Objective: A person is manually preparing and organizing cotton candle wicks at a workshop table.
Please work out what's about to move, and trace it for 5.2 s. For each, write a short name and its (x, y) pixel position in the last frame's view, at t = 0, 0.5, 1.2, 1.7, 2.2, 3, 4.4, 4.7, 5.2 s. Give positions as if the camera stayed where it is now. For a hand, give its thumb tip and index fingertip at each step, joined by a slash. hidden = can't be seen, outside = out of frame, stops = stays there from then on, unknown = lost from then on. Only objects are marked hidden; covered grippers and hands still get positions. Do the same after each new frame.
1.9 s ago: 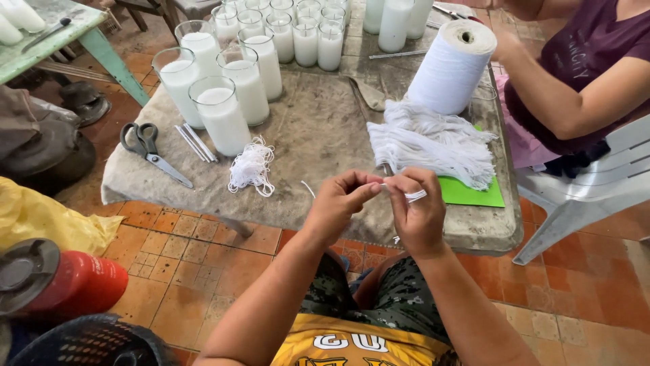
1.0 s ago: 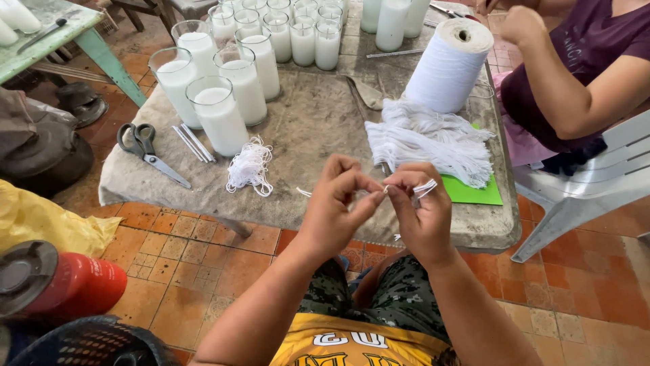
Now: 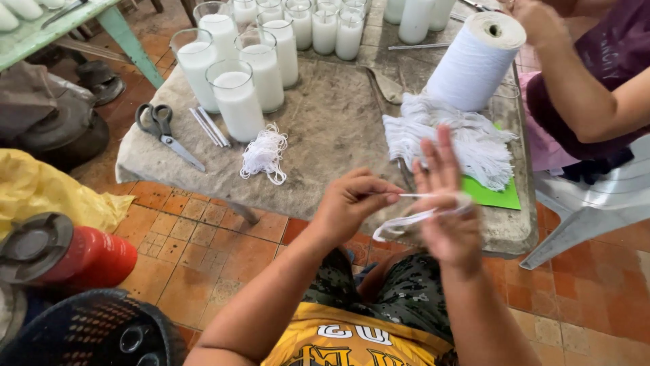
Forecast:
tangled clump of white wick strings: (264, 154) (288, 153) (357, 153) (284, 139) (293, 149) (304, 124) (284, 143) stops
looped bundle of knotted white wicks: (427, 211) (446, 198) (414, 193) (553, 176) (433, 175) (483, 161) (439, 220) (442, 223) (447, 223)
left hand: (391, 192)/(392, 184) (288, 155)/(285, 146) (353, 139)/(359, 131) (291, 130)/(296, 107) (405, 138)/(426, 139) (298, 116)/(302, 110) (346, 209)/(340, 208) (328, 178)/(323, 177) (332, 165)/(324, 167)
right hand: (431, 212)/(427, 210) (435, 174)/(442, 146) (426, 136)/(422, 138) (518, 156)/(518, 159) (399, 156)/(400, 152) (464, 132)/(459, 135) (469, 195)/(465, 193) (462, 197)/(460, 195) (490, 191)/(482, 189)

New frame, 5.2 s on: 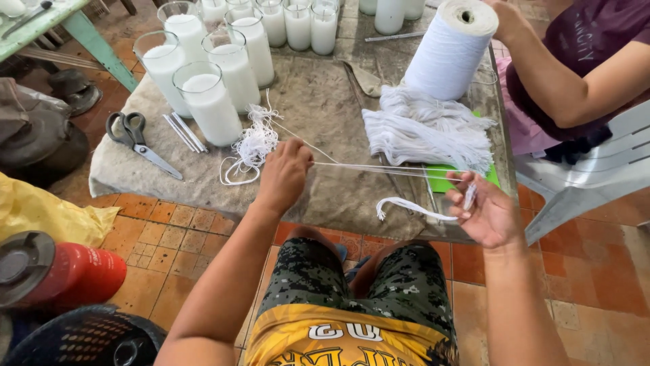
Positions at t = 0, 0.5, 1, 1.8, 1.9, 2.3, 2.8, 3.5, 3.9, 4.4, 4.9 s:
tangled clump of white wick strings: (254, 145) (254, 145) (254, 145) (254, 145) (254, 145) (254, 145) (254, 145) (254, 145) (308, 178) (259, 148) (248, 158)
looped bundle of knotted white wicks: (432, 213) (411, 181) (409, 183) (413, 185) (420, 187) (415, 190) (389, 214) (403, 199) (419, 234) (452, 238) (452, 239)
left hand: (314, 162)/(306, 165) (350, 165)/(350, 153) (379, 192)/(377, 185) (375, 188)/(374, 186) (375, 189)/(375, 186) (374, 187)/(373, 185) (388, 192)/(388, 185) (393, 192)/(388, 184) (310, 143)/(312, 145) (254, 149)/(254, 141) (344, 183)/(340, 180)
right hand: (472, 178)/(463, 177) (379, 179)/(382, 177) (384, 181)/(380, 184) (382, 178)/(381, 176) (382, 181)/(387, 181) (402, 180)/(396, 185) (371, 232)/(368, 230) (424, 162)/(392, 153) (406, 213)/(404, 216) (457, 194)/(454, 198) (460, 191)/(455, 196)

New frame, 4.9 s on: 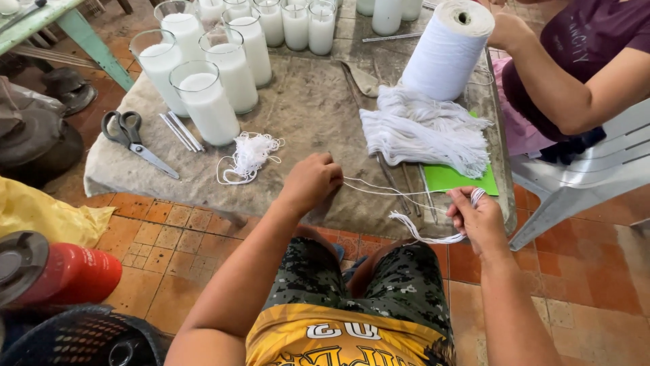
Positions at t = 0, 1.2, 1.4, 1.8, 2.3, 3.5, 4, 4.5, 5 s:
tangled clump of white wick strings: (251, 154) (251, 154) (251, 154) (251, 154) (251, 154) (251, 154) (251, 154) (251, 154) (295, 174)
looped bundle of knotted white wicks: (447, 238) (470, 185) (403, 189) (404, 196) (392, 196) (366, 230) (509, 203) (393, 198) (377, 201)
left hand: (341, 183)/(336, 180) (312, 155)/(305, 151) (355, 167)/(360, 166) (367, 190)/(367, 184) (356, 183)/(355, 180) (372, 204)/(372, 198) (218, 158)/(213, 163) (302, 145)/(298, 142) (296, 128)/(295, 130)
right hand: (455, 191)/(450, 195) (445, 159)/(450, 162) (375, 183)/(376, 181) (369, 186)/(368, 184) (367, 192)/(369, 188) (352, 253)/(349, 252) (512, 184)/(565, 127) (366, 184)/(360, 177) (360, 178)/(361, 179)

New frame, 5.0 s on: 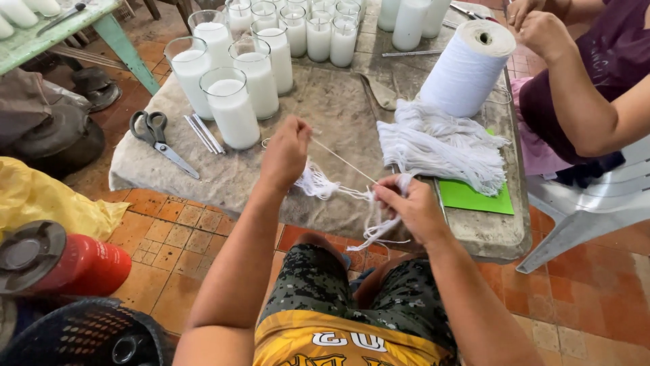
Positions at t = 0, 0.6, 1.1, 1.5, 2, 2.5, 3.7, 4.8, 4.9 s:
tangled clump of white wick strings: (313, 181) (291, 168) (276, 167) (277, 165) (259, 164) stops
looped bundle of knotted white wicks: (391, 213) (431, 231) (452, 229) (457, 228) (458, 228) (460, 230) (499, 173) (424, 196) (430, 192)
left hand: (316, 136)/(314, 139) (243, 146)/(242, 147) (273, 135)/(274, 143) (267, 147)/(263, 147) (366, 181)/(363, 179) (344, 187)/(339, 184) (343, 171)/(340, 164) (401, 169)/(397, 163) (401, 171)/(398, 163)
right hand: (375, 190)/(376, 191) (443, 192)/(443, 194) (472, 184)/(470, 186) (472, 187)/(470, 188) (477, 186)/(477, 184) (493, 186)/(494, 175) (453, 163)/(474, 136) (408, 177)/(406, 175) (409, 177)/(408, 176)

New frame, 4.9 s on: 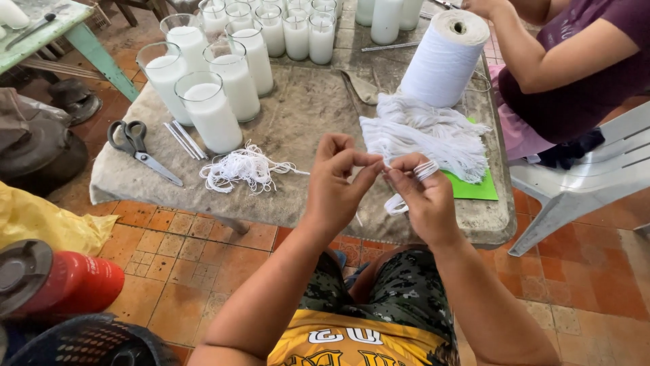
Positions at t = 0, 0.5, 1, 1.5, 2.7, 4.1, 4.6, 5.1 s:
looped bundle of knotted white wicks: (411, 183) (419, 183) (403, 190) (462, 197) (385, 191) (419, 199) (420, 206) (430, 219)
left hand: (381, 164)/(378, 157) (382, 173)/(381, 169) (383, 174)/(383, 168) (315, 158)/(318, 153) (353, 123)/(351, 129) (335, 158)/(336, 154) (354, 177)/(354, 185) (301, 173)/(302, 172)
right hand: (390, 169)/(388, 168) (389, 171)/(392, 169) (418, 172)/(407, 187) (521, 152)/(508, 119) (352, 138)/(353, 136) (397, 194)/(391, 189) (408, 172)/(405, 173) (430, 183)/(430, 184)

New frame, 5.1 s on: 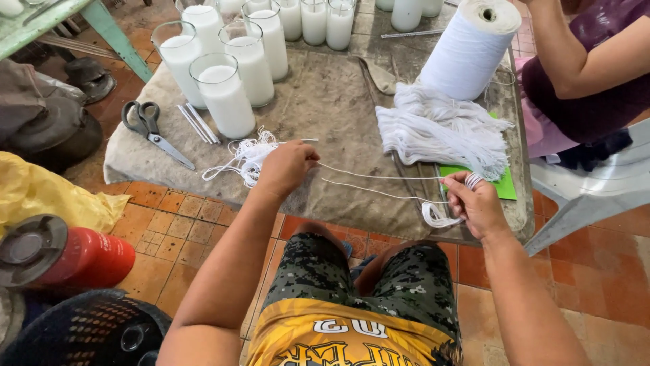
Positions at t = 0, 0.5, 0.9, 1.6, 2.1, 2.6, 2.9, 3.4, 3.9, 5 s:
tangled clump of white wick strings: (252, 158) (252, 158) (252, 158) (252, 158) (252, 158) (252, 158) (252, 158) (252, 158) (252, 158) (294, 165)
looped bundle of knotted white wicks: (443, 217) (442, 215) (462, 213) (430, 186) (397, 215) (419, 189) (420, 191) (393, 212) (459, 218) (379, 196)
left hand: (313, 163)/(314, 161) (322, 174)/(319, 171) (324, 172)/(317, 169) (399, 184)/(399, 161) (388, 206)/(387, 202) (373, 184)/(374, 182) (376, 185)/(374, 184) (376, 185)/(376, 178) (258, 160)/(260, 160) (340, 136)/(333, 131)
right hand: (446, 179)/(445, 180) (451, 178)/(450, 179) (492, 168)/(483, 170) (388, 177)/(391, 174) (380, 191)/(372, 194) (383, 180)/(384, 179) (379, 182)/(387, 181) (399, 200)/(404, 213) (538, 170)/(536, 137) (352, 163)/(352, 143)

